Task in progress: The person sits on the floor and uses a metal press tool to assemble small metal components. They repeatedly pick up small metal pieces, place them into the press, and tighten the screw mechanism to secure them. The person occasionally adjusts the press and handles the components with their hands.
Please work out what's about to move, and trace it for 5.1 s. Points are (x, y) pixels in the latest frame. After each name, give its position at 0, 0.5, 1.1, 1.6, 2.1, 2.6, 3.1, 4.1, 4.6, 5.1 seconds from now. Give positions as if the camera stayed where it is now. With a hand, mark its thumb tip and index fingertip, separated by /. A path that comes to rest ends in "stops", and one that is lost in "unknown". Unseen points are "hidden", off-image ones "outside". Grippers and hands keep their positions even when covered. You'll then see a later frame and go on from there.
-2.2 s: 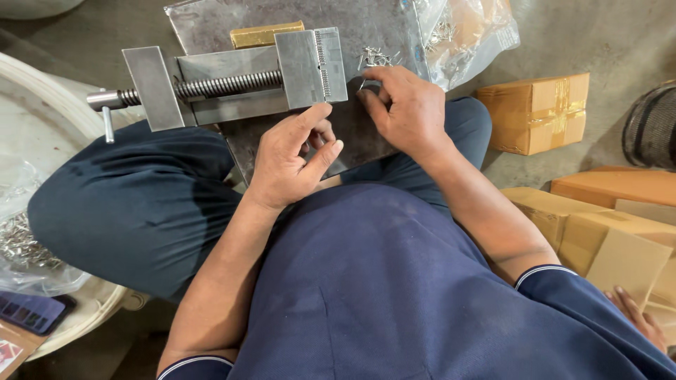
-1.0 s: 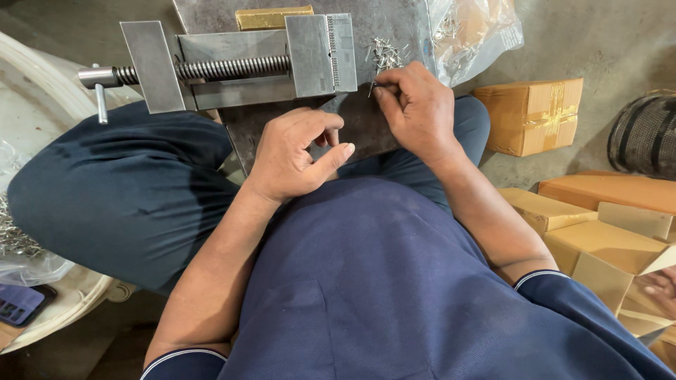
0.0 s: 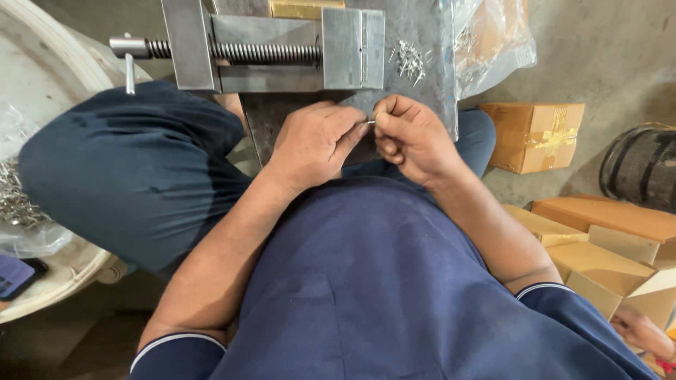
small metal pin: (369, 122) (372, 90) (370, 82) (364, 83) (364, 84) hidden hidden hidden hidden hidden
left hand: (367, 128)/(358, 124) (367, 130)/(360, 105) (371, 135)/(364, 99) (372, 138)/(366, 97) (372, 139)/(366, 96) (372, 139)/(367, 95) (375, 138)/(368, 92) (364, 142)/(359, 95) (366, 135)/(356, 89) (365, 136)/(357, 88)
right hand: (383, 115)/(380, 116) (384, 94)/(392, 87) (379, 84)/(384, 76) (372, 82)/(374, 73) (374, 89)/(372, 77) (378, 67)/(388, 59) (372, 69)/(382, 67) (404, 100)/(407, 89) (393, 111)/(398, 95) (394, 112)/(399, 97)

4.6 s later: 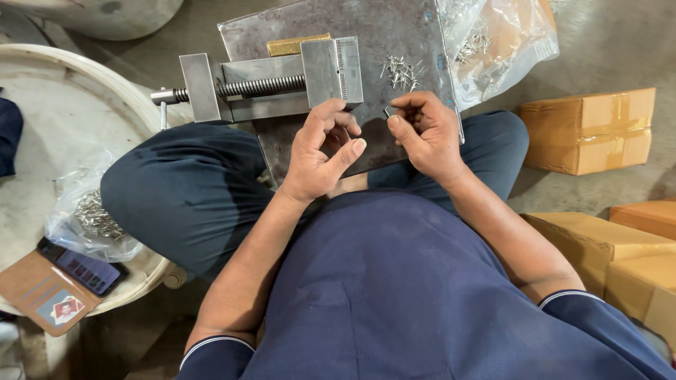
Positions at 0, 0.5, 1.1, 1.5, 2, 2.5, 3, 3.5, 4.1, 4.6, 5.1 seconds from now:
small metal pin: (387, 112) (387, 112) (387, 112) (383, 121) (378, 134) (366, 123) (355, 101) (348, 100) (356, 98) hidden hidden
left hand: (361, 145)/(345, 104) (358, 145)/(343, 103) (185, 137)/(178, 139) (365, 165)/(359, 147) (372, 143)/(374, 146) (360, 133)/(363, 136) (359, 132)/(359, 130) (365, 141)/(362, 108) (366, 148)/(365, 105) (367, 149)/(360, 105) (363, 150)/(356, 103)
right hand: (391, 120)/(396, 104) (392, 121)/(396, 106) (404, 110)/(403, 100) (393, 114)/(393, 103) (386, 132)/(391, 124) (370, 120)/(374, 114) (362, 104)/(364, 99) (355, 101)/(354, 97) (357, 100)/(359, 83) (360, 97)/(366, 80) (363, 96)/(368, 80)

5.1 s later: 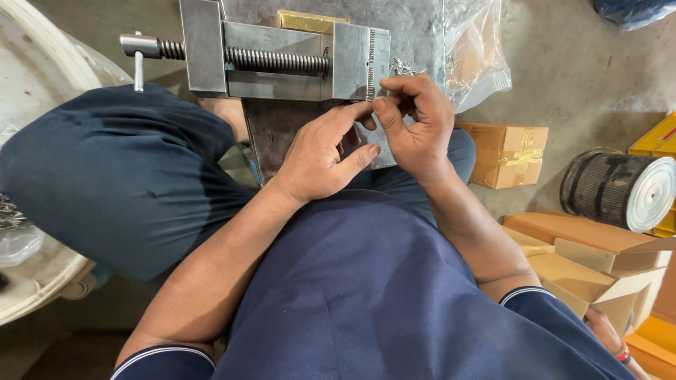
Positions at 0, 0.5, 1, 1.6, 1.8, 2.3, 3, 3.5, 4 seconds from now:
left hand: (373, 152)/(373, 104) (376, 158)/(378, 106) (369, 149)/(368, 116) (368, 149)/(366, 110) (346, 145)/(341, 124) (118, 107)/(124, 90) (177, 63)/(168, 27) (171, 87)/(164, 66) outside
right hand: (378, 98)/(387, 83) (381, 92)/(387, 79) (377, 102)/(386, 80) (368, 101)/(384, 62) (364, 101)/(381, 50) (362, 103)/(408, 34) (361, 101)/(387, 1) (360, 103)/(385, 18) (295, 114)/outside

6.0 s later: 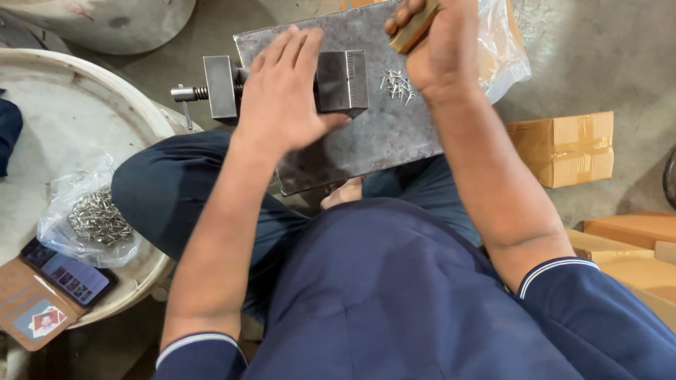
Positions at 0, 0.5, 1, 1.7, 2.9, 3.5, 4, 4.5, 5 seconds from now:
brass bar: hidden (365, 39) (353, 48) hidden hidden hidden hidden (377, 5) (310, 47)
left hand: (343, 117)/(312, 29) (336, 119)/(322, 60) (331, 119)/(324, 60) (331, 118)/(323, 64) (330, 118)/(321, 61) (333, 120)/(325, 59) (331, 123)/(323, 58) (333, 116)/(327, 37) (305, 101)/(258, 35)

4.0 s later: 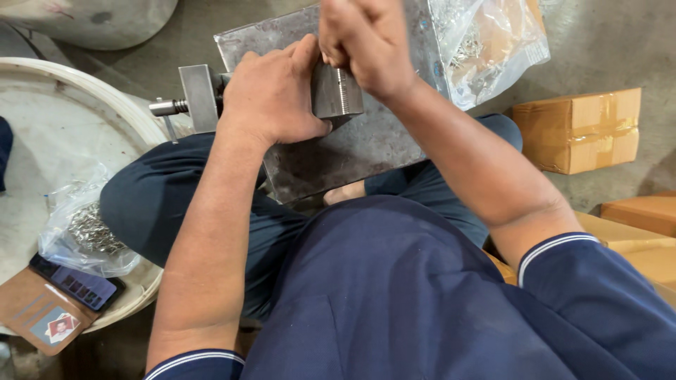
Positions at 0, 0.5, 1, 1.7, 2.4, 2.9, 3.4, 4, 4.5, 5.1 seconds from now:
steel screw vise: (269, 93) (273, 87) (248, 107) (257, 87) (267, 93) (272, 113) (272, 97) (271, 90) (268, 97) (271, 96)
brass bar: hidden outside (292, 50) stops
bunch of small metal pins: (342, 89) (342, 89) (342, 89) (342, 89) (342, 89) (342, 89) (342, 89) (342, 89) (342, 89) (342, 134)
left hand: (324, 128)/(311, 59) (326, 120)/(314, 34) (289, 117)/(227, 53) (58, 74)/(96, 30) (180, 41)/(165, 25) (125, 92)/(144, 67) (127, 83)/(166, 86) (156, 118)/(147, 118) (305, 105)/(365, 120) (298, 99)/(370, 106)
right hand: outside/(341, 46) outside (250, 37)/(242, 7) (286, 89)/(289, 42) (274, 96)/(280, 53) (273, 80)/(283, 13) (373, 150)/(380, 120) (375, 152)/(384, 117) (341, 132)/(347, 23) (351, 165)/(360, 80)

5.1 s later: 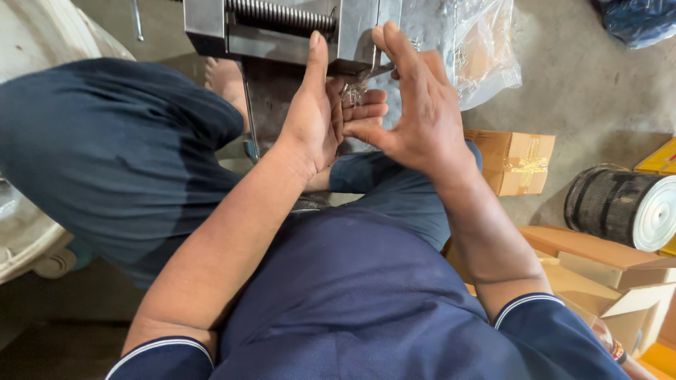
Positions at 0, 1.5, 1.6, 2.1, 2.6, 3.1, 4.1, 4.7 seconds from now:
steel screw vise: (290, 18) (290, 24) (290, 24) (290, 24) (281, 24) (289, 20) (271, 18) (272, 17)
bunch of small metal pins: (353, 93) outside outside hidden hidden hidden hidden hidden
left hand: (309, 40)/(375, 77) outside outside outside outside outside (109, 6)/outside (136, 66)/(128, 63)
right hand: (348, 132)/(399, 30) (397, 95)/(405, 82) (397, 96)/(405, 82) (386, 111)/(392, 95) (381, 110)/(386, 95) (380, 108)/(387, 93) (380, 109)/(386, 93) (364, 89)/(387, 35)

